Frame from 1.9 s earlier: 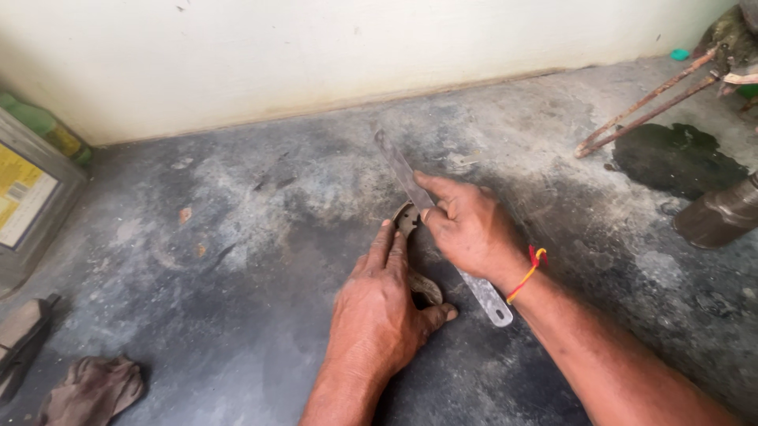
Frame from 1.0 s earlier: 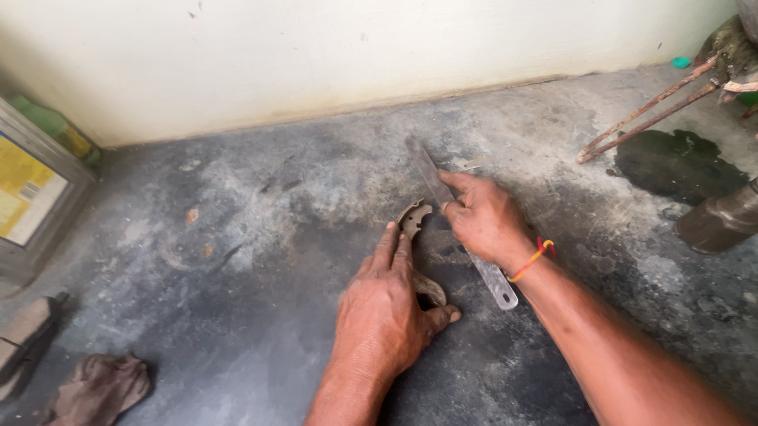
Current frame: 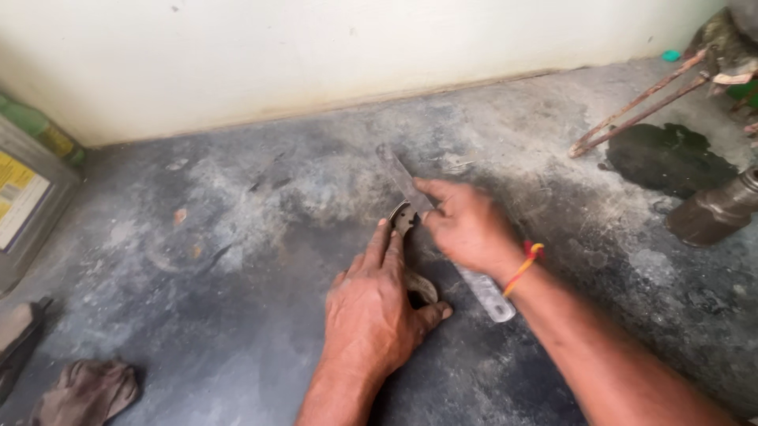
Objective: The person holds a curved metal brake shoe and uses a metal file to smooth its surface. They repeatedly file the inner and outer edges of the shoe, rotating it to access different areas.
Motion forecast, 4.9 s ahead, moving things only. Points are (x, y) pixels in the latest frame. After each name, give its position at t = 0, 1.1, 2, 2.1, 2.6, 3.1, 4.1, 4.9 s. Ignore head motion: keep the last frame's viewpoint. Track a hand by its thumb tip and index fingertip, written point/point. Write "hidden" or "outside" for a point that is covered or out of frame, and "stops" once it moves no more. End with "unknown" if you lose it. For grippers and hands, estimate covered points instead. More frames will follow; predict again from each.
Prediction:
curved metal brake shoe: (400, 230) (393, 259) (390, 252) (392, 252) (387, 250) (391, 250) (383, 240) (404, 212)
flat metal file blade: (435, 226) (419, 242) (427, 226) (428, 237) (416, 234) (418, 257) (415, 245) (398, 256)
left hand: (445, 320)/(393, 225) (432, 314)/(371, 230) (422, 305)/(368, 227) (422, 305)/(369, 230) (413, 300)/(371, 236) (411, 296)/(375, 235) (399, 281)/(368, 246) (394, 273)/(368, 249)
right hand: (432, 218)/(420, 182) (419, 234)/(409, 209) (421, 217)/(412, 184) (420, 225)/(410, 193) (402, 212)/(379, 175) (404, 241)/(383, 207) (396, 229)/(373, 192) (396, 252)/(368, 219)

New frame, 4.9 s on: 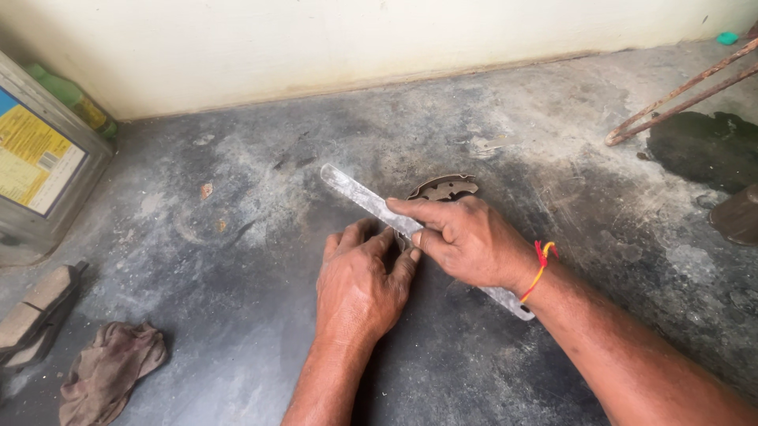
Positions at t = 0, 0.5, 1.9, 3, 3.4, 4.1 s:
curved metal brake shoe: (429, 193) (408, 217) (416, 204) (417, 197) stops
flat metal file blade: (420, 238) (436, 218) (480, 209) (404, 248) (405, 246) (425, 228)
left hand: (416, 254)/(390, 229) (410, 251)/(394, 232) (400, 248)/(385, 231) stops
right hand: (419, 234)/(391, 199) (430, 215)/(408, 186) (476, 171)/(471, 166) (412, 251)/(411, 242) (418, 243)/(418, 237) (426, 234)/(427, 232)

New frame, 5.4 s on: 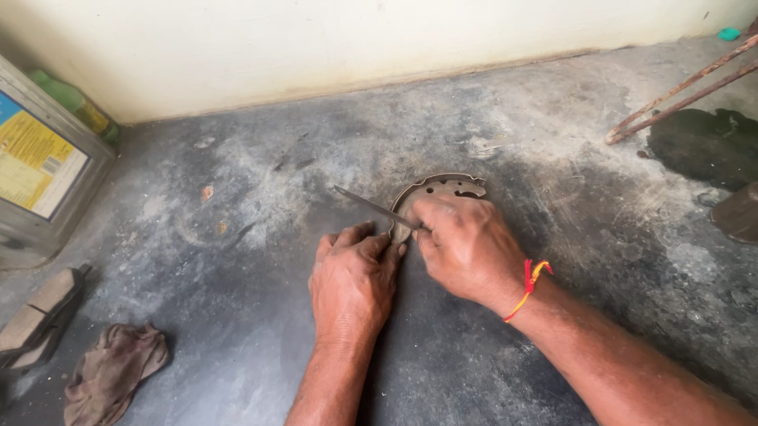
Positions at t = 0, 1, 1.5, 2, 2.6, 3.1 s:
curved metal brake shoe: (417, 192) (415, 196) (415, 195) (414, 194) (414, 229) (410, 229)
flat metal file blade: (417, 230) (402, 249) (412, 234) (481, 213) (459, 232) (474, 225)
left hand: (400, 247)/(388, 237) (393, 251)/(383, 247) (395, 246)/(384, 235) (406, 249)/(387, 233) (357, 228)/(334, 211) (458, 252)/(390, 194)
right hand: (423, 233)/(421, 227) (418, 254)/(416, 258) (420, 241)/(422, 239) (462, 179)/(470, 178) (441, 217)/(439, 222) (450, 193)/(449, 197)

